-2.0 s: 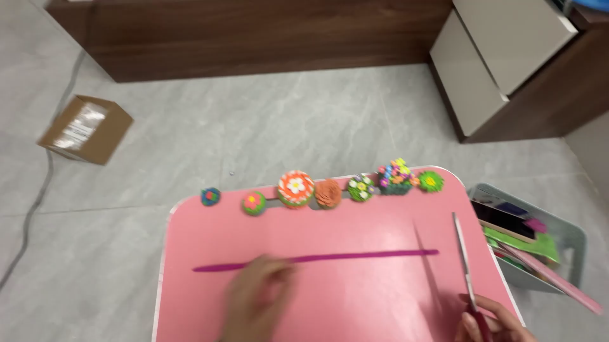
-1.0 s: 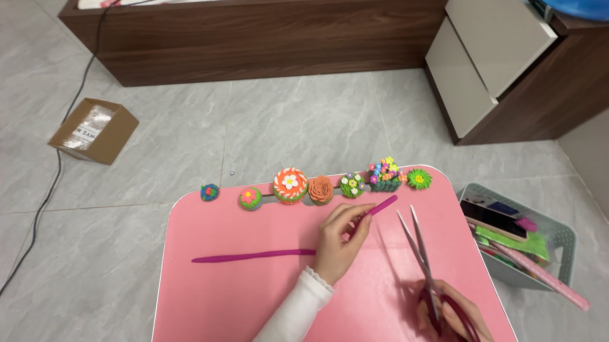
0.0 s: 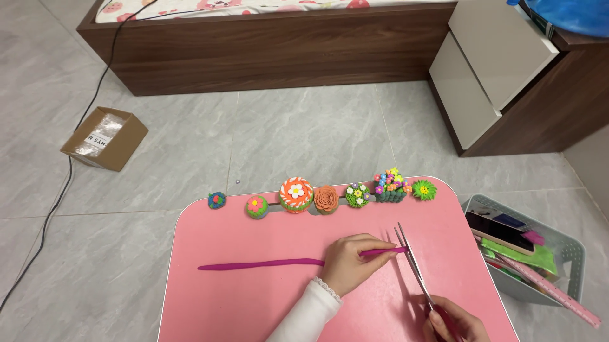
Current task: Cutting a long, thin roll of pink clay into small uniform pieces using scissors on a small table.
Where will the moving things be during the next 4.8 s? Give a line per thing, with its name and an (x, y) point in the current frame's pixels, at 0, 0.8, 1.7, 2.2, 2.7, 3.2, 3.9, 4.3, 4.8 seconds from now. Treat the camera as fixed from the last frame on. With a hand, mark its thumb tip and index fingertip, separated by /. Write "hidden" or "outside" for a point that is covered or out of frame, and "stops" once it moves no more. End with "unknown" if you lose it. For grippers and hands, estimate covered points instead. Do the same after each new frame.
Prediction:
red-handled scissors: (425, 291) (425, 300) (423, 309) (434, 313) (429, 316) (431, 314) (437, 319) (452, 319) (445, 321)
left hand: (390, 256)/(392, 247) (390, 253)/(391, 246) (391, 260)/(389, 254) (387, 255)/(386, 244) (392, 260)/(391, 253) (384, 253)/(388, 246) (384, 250)/(385, 244) (374, 263)/(371, 243) (382, 246)/(376, 220)
right hand: (430, 314)/(420, 302) (430, 313)/(413, 307) (427, 321)/(411, 319) (440, 324)/outside (429, 333)/(415, 318) (437, 326)/outside (446, 332)/outside (462, 334)/(441, 328) (452, 337)/(433, 323)

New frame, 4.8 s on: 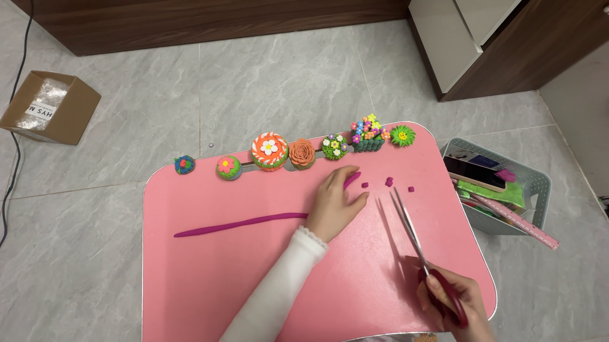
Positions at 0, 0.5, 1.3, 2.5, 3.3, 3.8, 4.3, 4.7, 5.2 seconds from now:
red-handled scissors: (423, 261) (409, 262) (417, 264) (411, 268) (408, 267) (412, 271) (416, 272) (410, 271) (410, 272)
left hand: (362, 196)/(356, 170) (372, 213)/(372, 205) (373, 212)/(376, 203) (368, 213)/(371, 206) (366, 211)/(368, 203) (364, 211)/(365, 202) (362, 209)/(367, 201) (367, 211)/(369, 207) (366, 215)/(368, 210)
right hand: (429, 276)/(412, 264) (411, 279)/(401, 264) (421, 274)/(420, 304) (413, 286)/(407, 269) (408, 287)/(406, 269) (413, 285)/(406, 272) (420, 286)/(405, 285) (407, 292)/(407, 274) (408, 295)/(409, 277)

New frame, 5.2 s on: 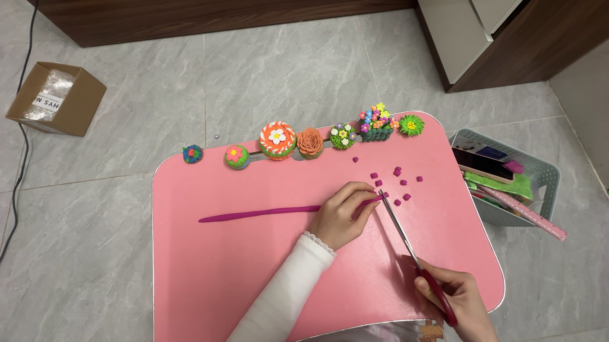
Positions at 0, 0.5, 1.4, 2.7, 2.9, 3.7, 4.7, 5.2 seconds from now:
long magenta clay roll: (292, 210) (294, 210) (292, 209) (290, 210) (290, 212) (270, 212) stops
red-handled scissors: (416, 261) (416, 263) (422, 268) (412, 265) (415, 269) (387, 245) stops
left hand: (373, 203)/(376, 198) (373, 204)/(376, 200) (365, 206)/(365, 205) (360, 211)/(368, 205) (359, 215)/(361, 202) (330, 193)/(330, 182) (337, 197)/(339, 189) (341, 199)/(342, 190)
right hand: (415, 283)/(415, 266) (418, 283)/(413, 270) (425, 285)/(414, 273) (412, 288)/(413, 274) (419, 289)/(409, 276) (391, 266)/(381, 252) (389, 261)/(383, 247) (388, 266)/(385, 251)

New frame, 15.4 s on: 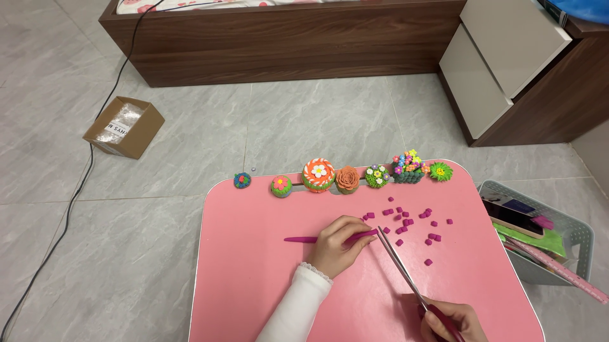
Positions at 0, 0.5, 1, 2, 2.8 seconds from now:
long magenta clay roll: (316, 239) (317, 240) (315, 242) (314, 242) (349, 245)

